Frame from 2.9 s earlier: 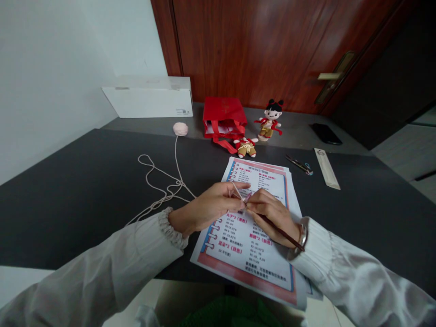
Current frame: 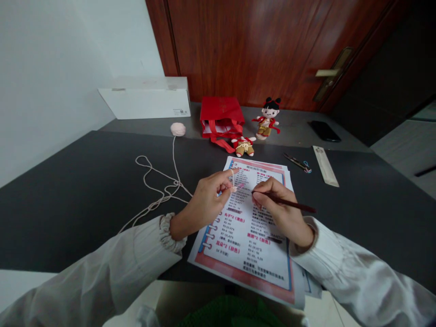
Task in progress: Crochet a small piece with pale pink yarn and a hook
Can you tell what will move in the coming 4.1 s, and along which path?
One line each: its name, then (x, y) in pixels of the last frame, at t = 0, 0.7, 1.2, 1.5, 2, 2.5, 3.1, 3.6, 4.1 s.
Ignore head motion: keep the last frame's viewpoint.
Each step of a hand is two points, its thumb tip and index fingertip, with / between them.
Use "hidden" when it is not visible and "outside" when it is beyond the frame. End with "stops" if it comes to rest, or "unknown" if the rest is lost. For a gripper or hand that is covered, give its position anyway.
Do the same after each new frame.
dark red crochet hook: (279, 200) (272, 217) (268, 229) (279, 195) (280, 195) (281, 203) (270, 189) (274, 189) (282, 197)
small pale pink crochet piece with working yarn: (234, 189) (241, 198) (245, 194) (236, 191) (234, 201) (231, 208) (239, 199) stops
left hand: (233, 188)/(240, 175) (244, 199)/(247, 180) (248, 197)/(250, 185) (241, 195)/(244, 180) (237, 206)/(247, 193) (233, 214)/(246, 204) (243, 202)/(249, 188) (242, 201)/(247, 183) (240, 199)/(243, 184)
right hand: (254, 195)/(256, 200) (250, 204)/(250, 209) (248, 206)/(245, 211) (255, 192)/(258, 194) (255, 202)/(259, 198) (256, 209)/(259, 206) (255, 191)/(260, 193) (254, 191)/(258, 193) (258, 195)/(262, 197)

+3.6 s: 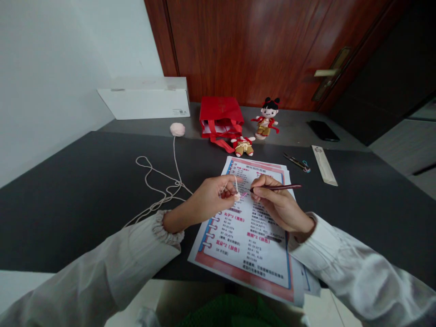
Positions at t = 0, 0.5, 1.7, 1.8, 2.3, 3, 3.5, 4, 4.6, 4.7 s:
dark red crochet hook: (272, 188) (280, 195) (267, 218) (266, 224) (268, 211) (277, 196) (272, 188) (258, 230) (280, 195) (280, 194)
small pale pink crochet piece with working yarn: (237, 197) (237, 195) (240, 195) (242, 195) (240, 189) (233, 184) (239, 190) (243, 193) (234, 190) (234, 193)
left hand: (240, 200)/(246, 183) (239, 198)/(242, 183) (244, 197)/(246, 184) (245, 196)/(247, 185) (242, 190)/(244, 181) (232, 184)/(238, 180) (242, 190)/(242, 171) (245, 196)/(246, 177) (239, 193)/(242, 176) (239, 196)/(243, 179)
right hand: (253, 190)/(257, 192) (256, 194)/(261, 196) (246, 206)/(244, 210) (245, 207)/(241, 212) (247, 198)/(247, 201) (253, 191)/(256, 194) (253, 186)/(257, 190) (247, 203)/(238, 207) (255, 193)/(258, 193) (255, 194)/(258, 194)

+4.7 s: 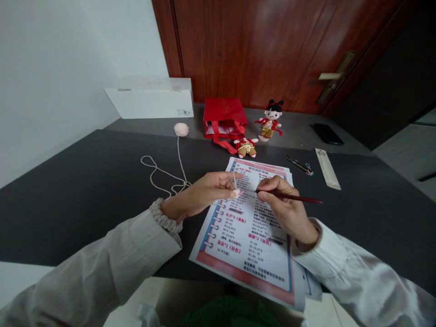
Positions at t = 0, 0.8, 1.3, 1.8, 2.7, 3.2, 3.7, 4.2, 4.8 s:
dark red crochet hook: (283, 195) (284, 198) (274, 195) (272, 190) (290, 201) (280, 206) (274, 219) (278, 201) (279, 208)
small pale pink crochet piece with working yarn: (236, 193) (234, 206) (237, 214) (244, 199) (240, 196) (237, 194) stops
left hand: (241, 196)/(246, 179) (235, 213)/(249, 198) (238, 217)/(252, 203) (247, 201)/(252, 187) (245, 199)/(247, 184) (240, 197)/(244, 181) (236, 194)/(241, 182) (236, 196)/(241, 177) (234, 197)/(241, 182)
right hand: (258, 194)/(261, 194) (260, 205)/(264, 203) (261, 201)/(263, 201) (255, 190)/(259, 191) (260, 198)/(265, 201) (255, 201)/(258, 207) (250, 208)/(252, 211) (254, 196)/(258, 200) (253, 201)/(256, 204)

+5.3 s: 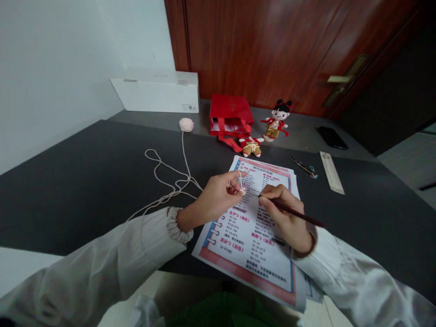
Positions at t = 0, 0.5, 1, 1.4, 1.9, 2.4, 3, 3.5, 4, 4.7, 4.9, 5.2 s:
dark red crochet hook: (287, 209) (277, 218) (274, 221) (284, 204) (289, 199) (286, 203) (276, 236) (295, 196) (296, 201) (288, 193) (287, 194) (293, 197)
small pale pink crochet piece with working yarn: (243, 191) (249, 198) (250, 190) (243, 185) (243, 185) (250, 194) (257, 196) (245, 193) (241, 206) (247, 199) stops
left hand: (243, 194)/(248, 178) (253, 201)/(256, 184) (250, 193)/(253, 179) (244, 186)/(245, 187) (242, 186)/(248, 180) (256, 196)/(259, 175) (259, 196)/(263, 183) (250, 198)/(258, 183) (243, 213)/(257, 199) (253, 204)/(261, 189) (251, 204)/(258, 190) (246, 203)/(255, 190)
right hand: (260, 202)/(263, 204) (256, 208)/(252, 211) (254, 200)/(253, 206) (260, 197)/(262, 199) (264, 193)/(266, 194) (261, 198)/(264, 200) (258, 207)/(254, 211) (269, 194)/(273, 193) (269, 207)/(274, 203) (265, 193)/(270, 195) (265, 194)/(269, 198) (267, 196)/(272, 199)

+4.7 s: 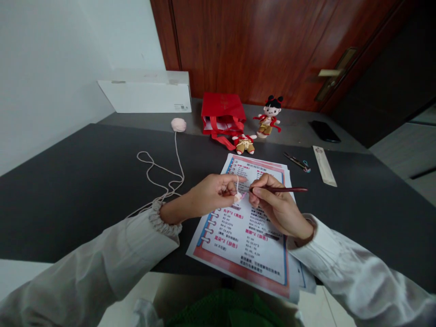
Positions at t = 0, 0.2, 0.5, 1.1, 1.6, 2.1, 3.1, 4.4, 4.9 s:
dark red crochet hook: (275, 189) (274, 190) (281, 192) (277, 218) (268, 217) (259, 225) (281, 189) (264, 228) (280, 192)
small pale pink crochet piece with working yarn: (237, 197) (237, 197) (236, 196) (235, 194) (240, 199) (240, 190) (236, 187) (243, 190) (234, 190)
left hand: (242, 202)/(250, 186) (241, 202)/(248, 188) (236, 201)/(245, 187) (236, 199)/(243, 187) (240, 202)/(247, 192) (243, 192)/(247, 181) (230, 190)/(234, 189) (245, 191)/(250, 180) (235, 193)/(245, 181)
right hand: (253, 190)/(258, 192) (253, 191)/(258, 194) (256, 192)/(261, 196) (252, 206)/(255, 213) (247, 209)/(243, 213) (243, 201)/(239, 205) (256, 187)/(259, 191) (245, 203)/(241, 208) (257, 190)/(260, 190)

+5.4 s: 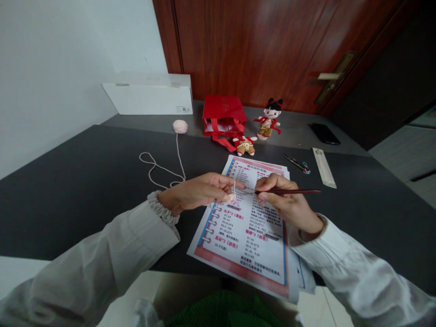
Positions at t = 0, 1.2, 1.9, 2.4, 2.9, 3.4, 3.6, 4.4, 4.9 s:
dark red crochet hook: (282, 192) (271, 185) (283, 199) (270, 223) (276, 210) (273, 204) (274, 211) (262, 225) (273, 215)
small pale pink crochet piece with working yarn: (232, 197) (240, 188) (238, 189) (236, 186) stops
left hand: (233, 203)/(247, 193) (245, 191)/(249, 179) (243, 191)/(243, 174) (239, 186)/(239, 174) (238, 188)/(238, 185) (236, 187)/(238, 179) (234, 187)/(239, 176) stops
right hand: (258, 197)/(260, 195) (256, 183)/(260, 185) (256, 194)/(260, 197) (249, 204)/(249, 211) (251, 202)/(253, 204) (250, 197)/(253, 200) (250, 202)/(252, 203) (244, 207)/(241, 214) (248, 202)/(250, 205)

